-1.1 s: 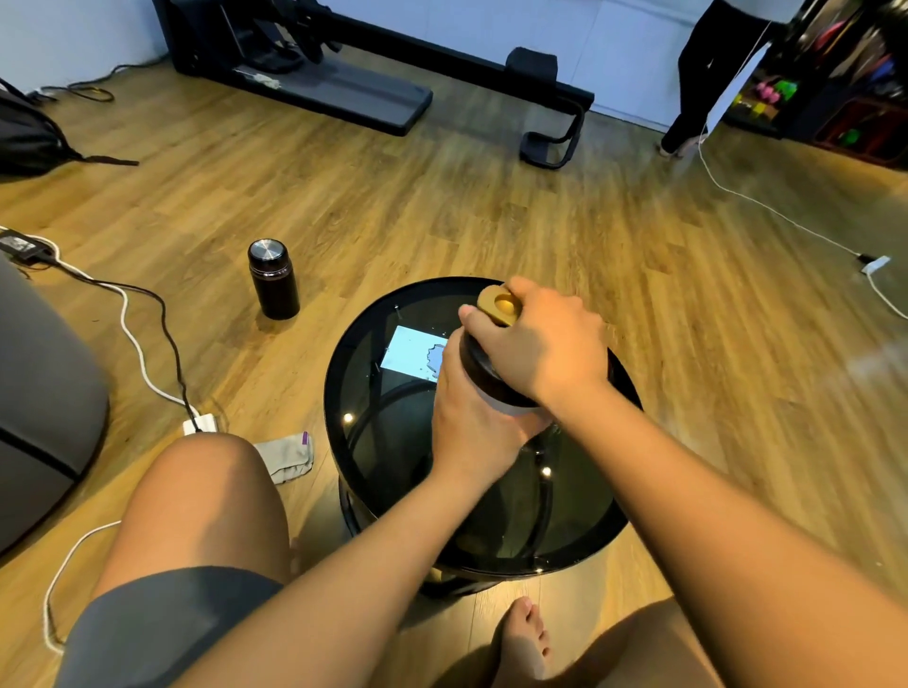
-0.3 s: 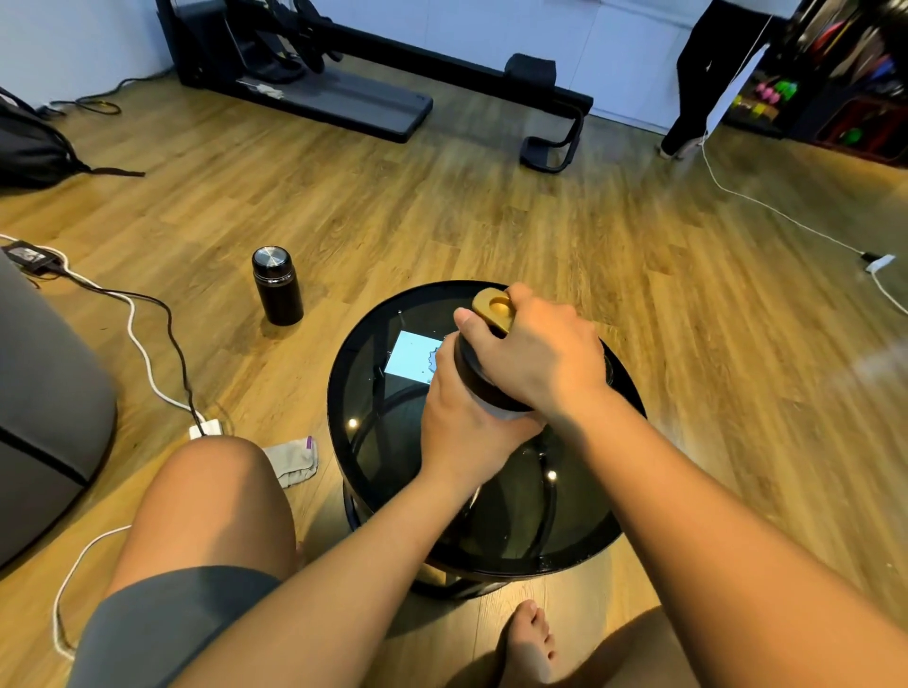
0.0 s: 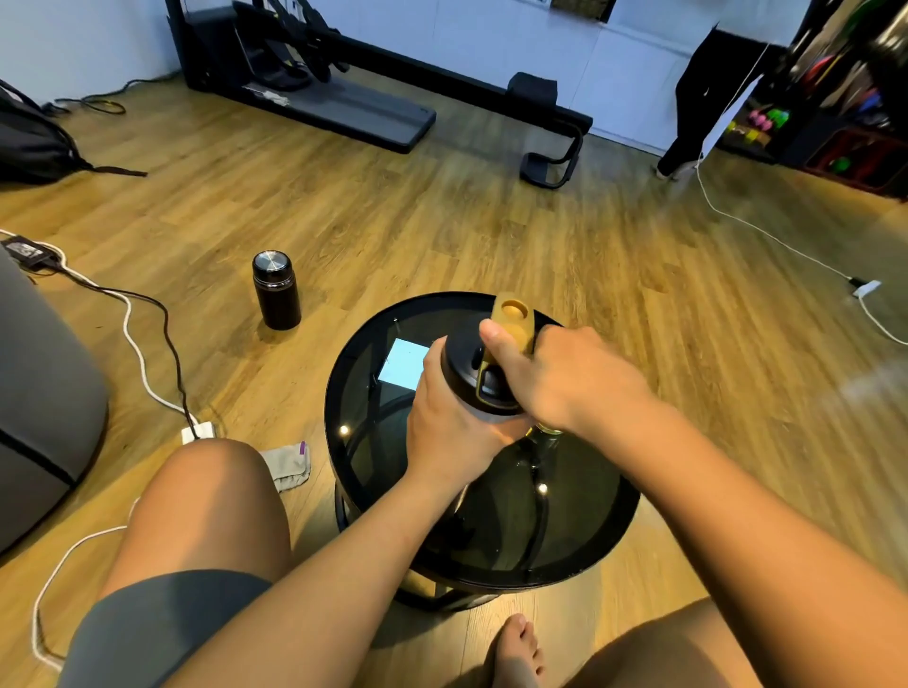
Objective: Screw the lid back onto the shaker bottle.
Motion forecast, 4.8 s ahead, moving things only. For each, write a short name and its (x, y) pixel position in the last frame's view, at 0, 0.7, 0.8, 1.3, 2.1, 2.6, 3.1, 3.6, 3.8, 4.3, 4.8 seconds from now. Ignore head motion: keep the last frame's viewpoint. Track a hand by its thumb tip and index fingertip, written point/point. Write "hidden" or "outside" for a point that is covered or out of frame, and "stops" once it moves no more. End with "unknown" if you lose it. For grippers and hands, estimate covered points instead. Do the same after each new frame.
left hand: (542, 421)/(458, 338) (528, 418)/(455, 334) (526, 419)/(449, 334) (521, 418)/(446, 335) (525, 419)/(448, 336) (520, 421)/(474, 341) (521, 423)/(479, 348) (532, 417)/(476, 343) (537, 419)/(483, 346) (516, 424)/(488, 343) (521, 419)/(491, 336)
right hand: (483, 321)/(534, 377) (471, 315)/(526, 340) (460, 341)/(480, 301) (439, 344)/(453, 306) (445, 308)/(466, 281) (453, 322)/(466, 314) (455, 328)/(469, 323) (461, 319)/(475, 316) (459, 320)/(473, 317) (456, 317)/(471, 327) (458, 316)/(469, 306)

